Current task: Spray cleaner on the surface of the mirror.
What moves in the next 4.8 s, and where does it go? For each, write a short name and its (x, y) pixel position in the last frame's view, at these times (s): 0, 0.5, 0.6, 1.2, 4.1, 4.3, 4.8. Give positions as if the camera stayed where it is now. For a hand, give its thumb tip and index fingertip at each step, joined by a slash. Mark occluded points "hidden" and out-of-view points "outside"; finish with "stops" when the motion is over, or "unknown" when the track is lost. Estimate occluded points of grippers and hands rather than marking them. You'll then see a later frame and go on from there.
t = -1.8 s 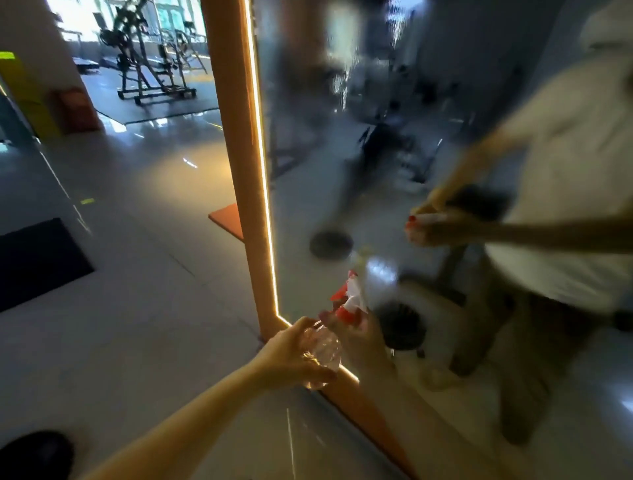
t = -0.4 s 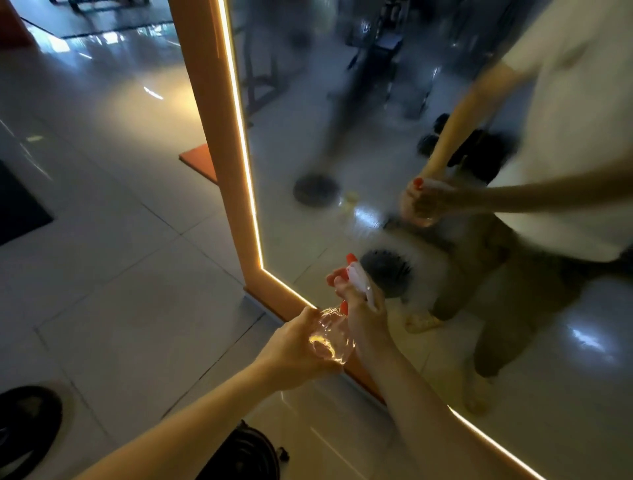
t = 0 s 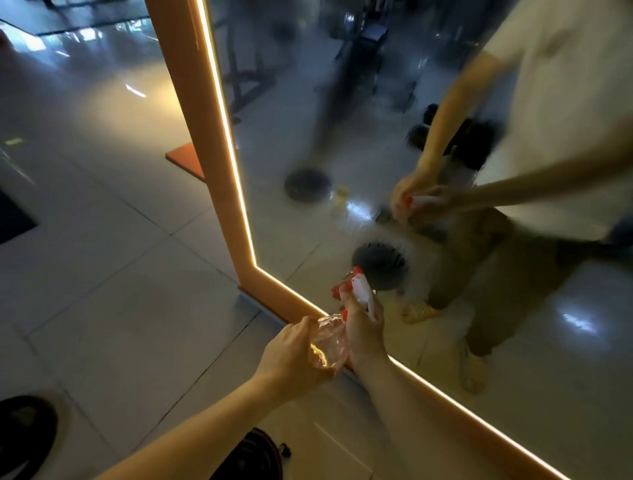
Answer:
clear spray bottle with red and white trigger: (338, 328) (313, 370) (318, 372) (414, 402) outside outside outside
left hand: (341, 365)/(322, 315) (316, 404)/(301, 367) (318, 408)/(306, 367) (397, 449)/(399, 386) unknown
right hand: (345, 283)/(352, 273) (324, 324)/(329, 322) (329, 329)/(337, 324) (440, 351)/(445, 345) outside outside outside

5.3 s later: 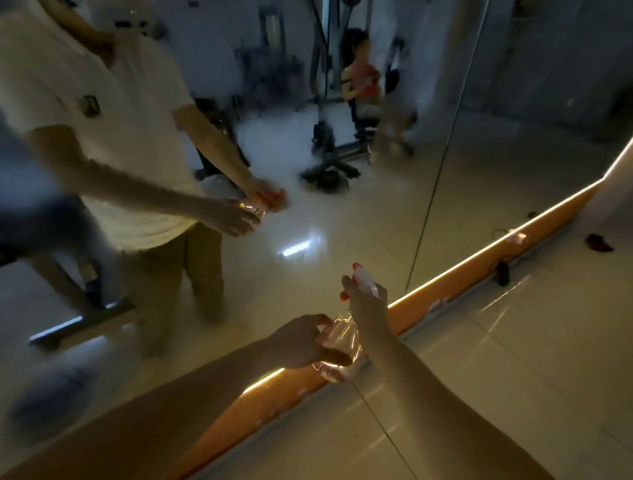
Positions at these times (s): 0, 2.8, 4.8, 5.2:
clear spray bottle with red and white trigger: (344, 334) (493, 201) hidden (527, 222)
left hand: (354, 363)/(335, 325) (497, 221)/(477, 205) unknown
right hand: (344, 277)/(351, 274) (497, 163)/(493, 174) unknown

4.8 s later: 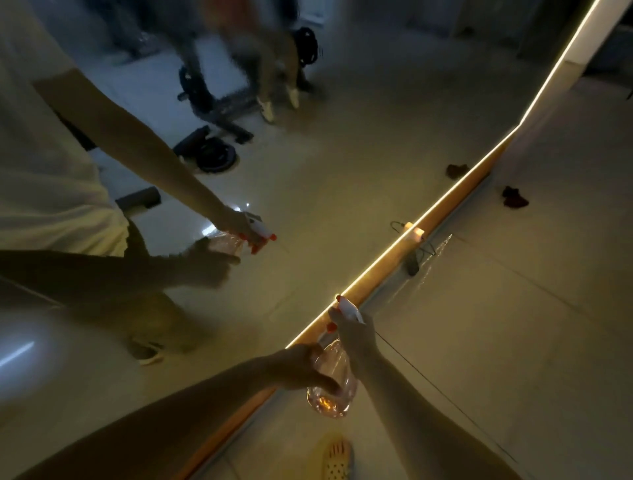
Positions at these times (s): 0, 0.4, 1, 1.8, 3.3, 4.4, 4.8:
clear spray bottle with red and white trigger: hidden (372, 308) (452, 194) (531, 110) (493, 226) (564, 85) (614, 0)

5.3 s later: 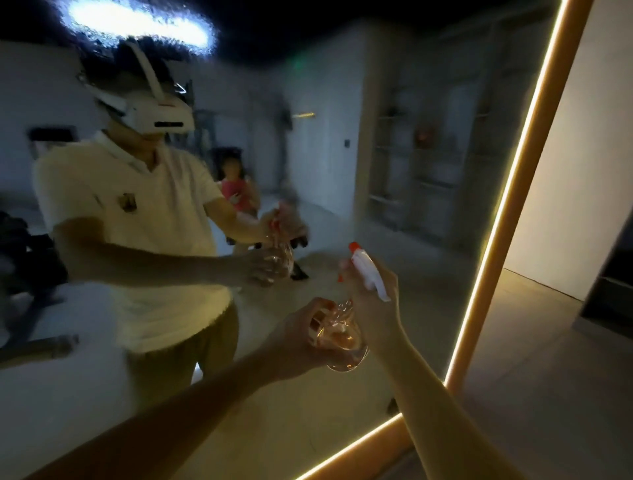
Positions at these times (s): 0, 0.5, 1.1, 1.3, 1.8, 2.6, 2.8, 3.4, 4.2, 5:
clear spray bottle with red and white trigger: (345, 322) (389, 385) (387, 453) (395, 468) (418, 445) (439, 384) (457, 380) (541, 369) (510, 464) (513, 469)
black rag: (470, 479) (470, 479) (470, 479) (470, 479) (470, 479) (470, 479) (470, 479) (470, 478) (471, 476) (472, 459)
left hand: (357, 359)/(340, 309) (391, 418)/(370, 384) (386, 479)/(367, 454) outside/(377, 469) (419, 458)/(410, 440) (445, 394)/(435, 387) (466, 392)/(454, 386) (554, 392)/(526, 373) (488, 477)/(481, 477) (477, 455)/(476, 451)
right hand: (347, 261)/(343, 275) (379, 330)/(380, 348) (384, 397)/(381, 398) (395, 407)/(389, 420) (422, 397)/(414, 404) (442, 351)/(440, 357) (455, 346)/(451, 353) (530, 355)/(529, 354) (512, 459)/(515, 463) (504, 450)/(511, 453)

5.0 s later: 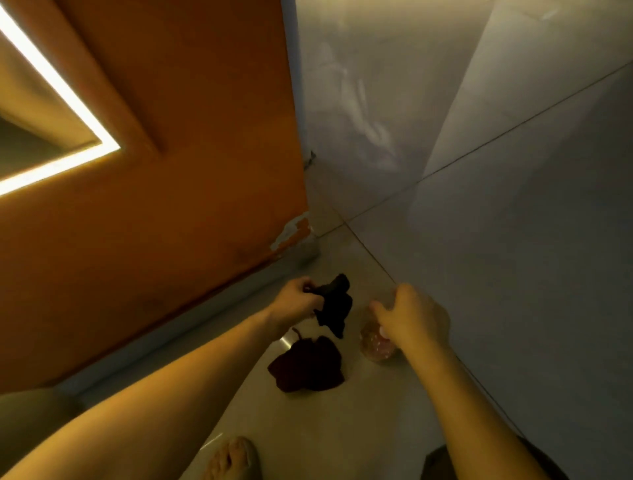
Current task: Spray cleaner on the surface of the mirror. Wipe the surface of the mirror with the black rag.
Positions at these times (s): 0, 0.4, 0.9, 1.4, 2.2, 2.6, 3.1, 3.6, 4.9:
clear spray bottle with red and white trigger: (380, 336) (391, 331) (391, 331) hidden hidden hidden hidden hidden hidden
black rag: (334, 302) (370, 74) hidden hidden hidden hidden hidden hidden hidden
left hand: (318, 308)/(318, 300) (343, 80)/(356, 101) unknown
right hand: (376, 298)/(395, 301) (386, 114)/(363, 112) unknown

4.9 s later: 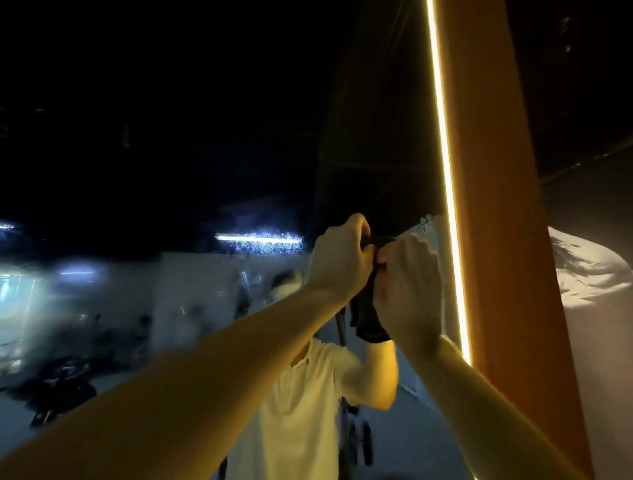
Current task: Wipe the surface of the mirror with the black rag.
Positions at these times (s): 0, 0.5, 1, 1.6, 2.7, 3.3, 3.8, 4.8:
black rag: (372, 292) (305, 254) (405, 249) (299, 290) (443, 354) (260, 416) (430, 429) outside
left hand: (373, 242)/(369, 234) (193, 306)/(182, 262) (217, 305)/(192, 260) (211, 330)/(193, 285) (246, 386)/(224, 335) (209, 435)/(198, 382) (240, 451)/(216, 395) outside/(198, 455)
right hand: (384, 264)/(387, 257) (282, 259)/(297, 211) (389, 246)/(425, 232) (284, 302)/(282, 266) (428, 371)/(444, 336) (255, 454)/(245, 410) (412, 436)/(434, 406) outside/(392, 477)

